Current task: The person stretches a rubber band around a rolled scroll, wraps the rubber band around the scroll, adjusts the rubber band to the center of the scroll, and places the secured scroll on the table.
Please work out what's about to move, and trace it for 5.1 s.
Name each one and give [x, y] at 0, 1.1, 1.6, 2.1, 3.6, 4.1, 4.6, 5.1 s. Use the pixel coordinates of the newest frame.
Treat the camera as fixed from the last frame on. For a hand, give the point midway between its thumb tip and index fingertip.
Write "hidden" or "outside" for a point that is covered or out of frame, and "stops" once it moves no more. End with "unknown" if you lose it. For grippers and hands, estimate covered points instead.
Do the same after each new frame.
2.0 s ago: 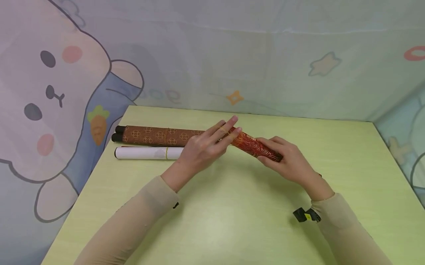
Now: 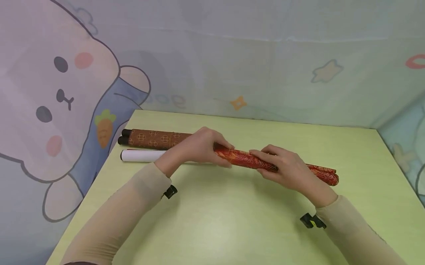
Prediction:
red and gold patterned scroll: hidden [278, 157] [275, 154] [274, 154] [253, 145] stops

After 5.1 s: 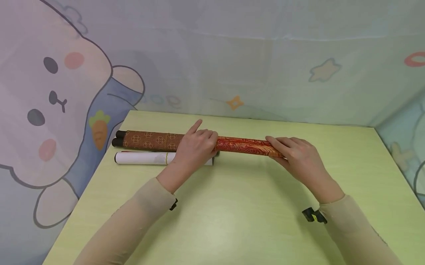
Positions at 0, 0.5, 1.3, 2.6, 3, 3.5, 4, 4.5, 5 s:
red and gold patterned scroll: [248, 146] [247, 146] [246, 148] [242, 143] [244, 143] [239, 143] [241, 143] [236, 141] [237, 138]
left hand: [213, 145] [213, 145] [213, 148] [221, 138] [220, 133] [226, 137] [224, 136] [220, 133] [222, 130]
right hand: [263, 147] [264, 147] [261, 148] [258, 145] [259, 144] [256, 144] [256, 144] stops

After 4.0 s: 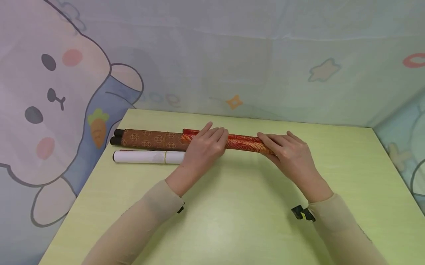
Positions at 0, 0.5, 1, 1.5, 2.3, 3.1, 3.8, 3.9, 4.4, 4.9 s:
red and gold patterned scroll: [240, 143] [235, 140] [236, 137] [228, 135] [232, 138] [226, 144] [226, 145] [226, 145] [226, 147] [223, 156]
left hand: [223, 135] [219, 132] [222, 129] [228, 128] [223, 128] [223, 139] [223, 141] [225, 142] [225, 145] [218, 154]
right hand: [255, 143] [253, 142] [255, 140] [251, 139] [251, 141] [245, 145] [245, 147] [244, 147] [243, 148] [241, 156]

